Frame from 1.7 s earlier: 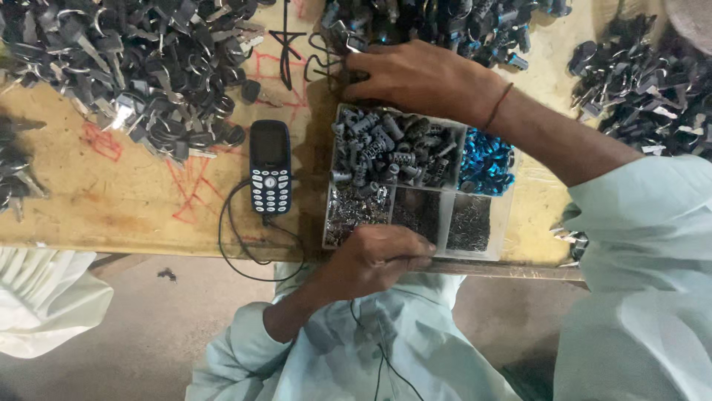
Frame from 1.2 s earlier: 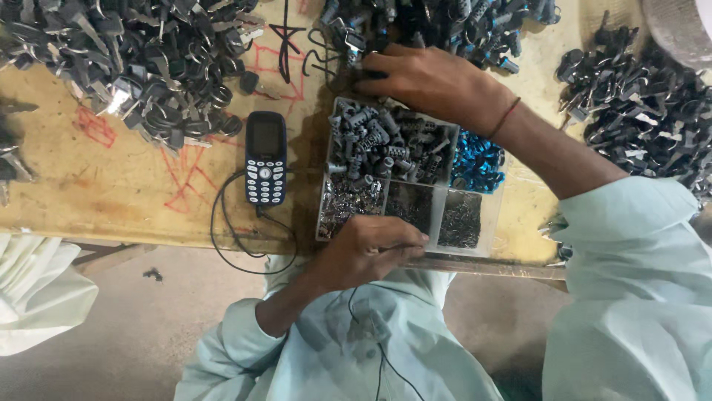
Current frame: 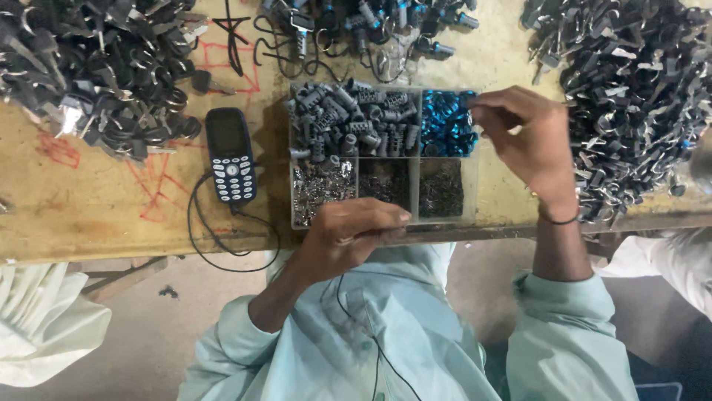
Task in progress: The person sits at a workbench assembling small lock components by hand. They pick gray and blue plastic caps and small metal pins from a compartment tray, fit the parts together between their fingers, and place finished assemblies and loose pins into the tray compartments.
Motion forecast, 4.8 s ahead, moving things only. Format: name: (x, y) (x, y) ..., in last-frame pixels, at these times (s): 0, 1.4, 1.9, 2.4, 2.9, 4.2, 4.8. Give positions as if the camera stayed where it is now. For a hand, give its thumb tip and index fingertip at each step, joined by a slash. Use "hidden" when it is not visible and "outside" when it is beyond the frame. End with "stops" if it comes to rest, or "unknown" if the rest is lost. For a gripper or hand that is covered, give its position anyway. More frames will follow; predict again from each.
gray lock cylinder: hidden (405, 211) (412, 224) hidden hidden (419, 228) (511, 140)
blue metal cap: (472, 113) (435, 205) (417, 227) (406, 228) (388, 204) hidden (513, 151)
pair of black keys on a ring: hidden (548, 60) (548, 60) (548, 60) (552, 64) (439, 228) (519, 164)
left hand: (392, 232)/(398, 223) (390, 228)/(405, 214) (397, 246)/(406, 235) (398, 246)/(404, 234) (386, 213)/(394, 194) (405, 247)/(409, 199) (332, 213)/(329, 208)
right hand: (474, 110)/(470, 100) (449, 200)/(437, 184) (431, 228)/(423, 214) (419, 231)/(420, 216) (560, 97)/(547, 79) (440, 227)/(430, 187) (381, 206)/(386, 195)

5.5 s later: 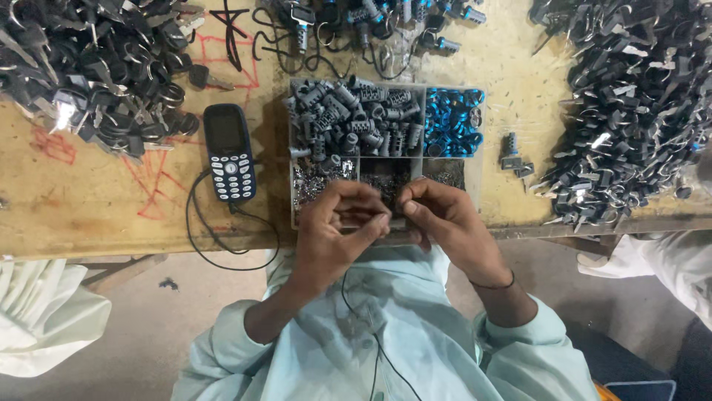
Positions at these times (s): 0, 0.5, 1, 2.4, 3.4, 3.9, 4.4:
left hand: (381, 221)/(375, 197) (393, 213)/(395, 198) (391, 219)/(394, 207) (390, 223)/(392, 215) (409, 241)/(413, 232) (411, 275)/(414, 266) (402, 291)/(409, 286)
right hand: (407, 204)/(403, 206) (410, 207)/(398, 207) (407, 211)/(407, 208) (450, 204)/(453, 197) (425, 241)/(432, 232) (428, 269)/(436, 261) (436, 296)/(428, 261)

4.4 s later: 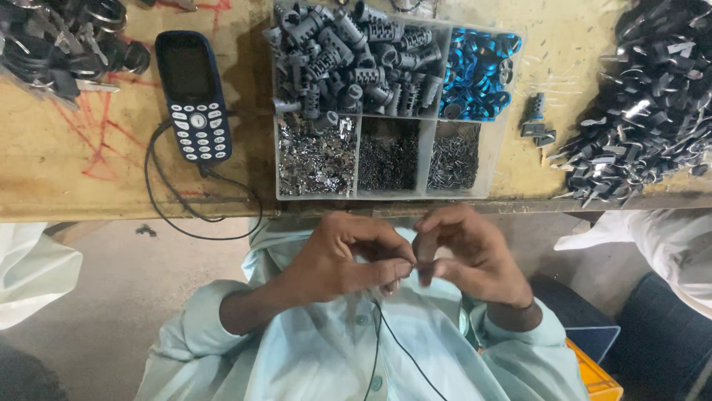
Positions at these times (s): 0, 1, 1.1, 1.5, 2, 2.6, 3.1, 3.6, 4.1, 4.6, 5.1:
gray lock cylinder: (537, 102) (537, 102) (537, 102) (537, 102) (537, 102) (537, 102) (537, 102) (537, 102) (553, 138) (464, 159) (446, 166)
blue metal cap: (535, 116) (535, 116) (535, 116) (535, 116) (535, 116) (535, 116) (535, 116) (535, 116) (567, 141) (461, 172) (444, 179)
pair of black keys on a ring: (538, 133) (538, 133) (538, 133) (538, 133) (538, 133) (538, 133) (538, 133) (538, 133) (567, 160) (464, 194) (453, 204)
gray lock cylinder: hidden (450, 131) (427, 182) (419, 201) (407, 203) (412, 210) (417, 196) (418, 202) (419, 210) stops
blue metal cap: hidden hidden hidden hidden hidden (500, 71) (424, 196) (427, 202) (430, 209) stops
left hand: (398, 266)/(406, 261) (375, 189)/(380, 184) (386, 203)/(392, 196) (401, 212)/(402, 208) (400, 216)/(390, 214) (404, 220)/(410, 206) (399, 217)/(410, 205) (416, 227)/(429, 205) (422, 212)/(437, 193) (415, 218)/(430, 191) (417, 221)/(429, 195)
right hand: (434, 273)/(428, 235) (442, 135)/(448, 111) (420, 189)/(422, 154) (418, 209)/(426, 182) (425, 216)/(417, 200) (497, 97)/(512, 84) (434, 204)/(431, 194) (425, 219)/(433, 185) (561, 160)/(571, 150) (457, 206)/(507, 203) (438, 207)/(477, 207)

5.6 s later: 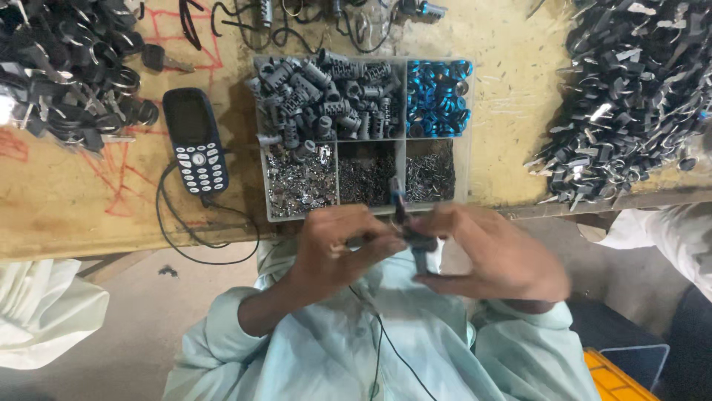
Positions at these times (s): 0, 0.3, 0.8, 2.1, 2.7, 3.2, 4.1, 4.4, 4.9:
left hand: (397, 242)/(387, 235) (333, 203)/(325, 198) (313, 197)/(302, 194) (376, 209)/(375, 200) (357, 200)/(360, 192) (373, 206)/(371, 197) (380, 235)/(383, 225) (387, 229)/(391, 225) (392, 221)/(396, 216)
right hand: (407, 276)/(407, 214) (445, 162)/(484, 111) (381, 195)/(380, 177) (395, 201)/(386, 185) (431, 188)/(436, 176) (432, 191)/(430, 187) (396, 235)/(399, 226) (389, 137)/(395, 112) (396, 132)/(406, 114)

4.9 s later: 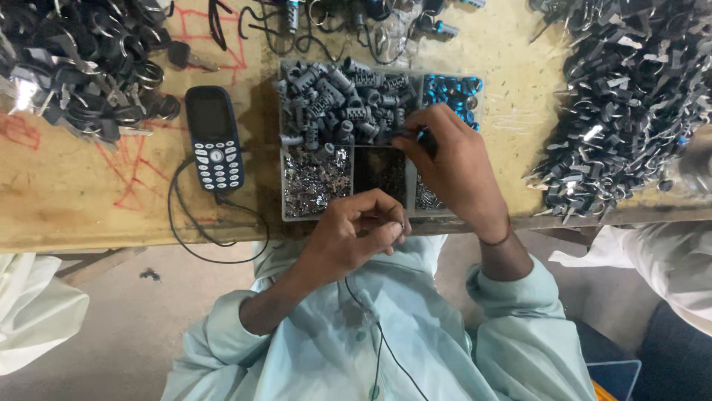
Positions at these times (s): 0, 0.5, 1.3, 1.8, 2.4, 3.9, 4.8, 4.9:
gray lock cylinder: (403, 135) (408, 220) (393, 207) (401, 220) (387, 209) (356, 194) (364, 197) (365, 198)
blue metal cap: hidden hidden hidden (471, 115) (395, 206) (363, 192) (371, 198) (373, 198)
left hand: (396, 227)/(399, 223) (394, 234)/(390, 229) (390, 228)/(384, 213) (397, 223)/(399, 212) (368, 241)/(390, 219) (364, 200)/(362, 182) (372, 204)/(373, 188) (374, 202)/(376, 188)
right hand: (402, 142)/(413, 126) (403, 218)/(413, 202) (410, 216)/(401, 203) (448, 112)/(458, 102) (405, 213)/(397, 208) (448, 149)/(461, 120) (478, 107)/(502, 75) (478, 109)/(505, 65)

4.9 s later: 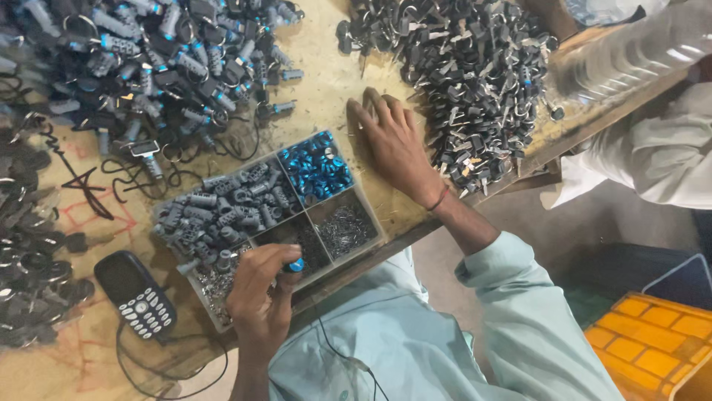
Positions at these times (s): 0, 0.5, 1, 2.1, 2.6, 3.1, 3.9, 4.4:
gray lock cylinder: (288, 268) (300, 261) (310, 261) (310, 262) (311, 274) (316, 281) (324, 266) (329, 256)
blue metal cap: (295, 265) (307, 258) (317, 258) (317, 259) (319, 272) (324, 280) (334, 265) (342, 253)
bunch of black-headed keys: hidden hidden (436, 95) (439, 100) (358, 245) (336, 276) (355, 253) (367, 239)
left hand: (299, 267)/(293, 255) (306, 264)/(304, 248) (314, 267)/(312, 251) (316, 268)/(312, 250) (315, 280)/(316, 263) (313, 289)/(315, 271) (343, 293)/(337, 280) (339, 265)/(316, 231)
right hand: (361, 138)/(354, 99) (364, 32)/outside (433, 89)/(429, 75) (456, 91)/(446, 88) (386, 251)/(354, 236) (358, 284)/(322, 262) (356, 302)/(317, 265) (369, 252)/(352, 221)

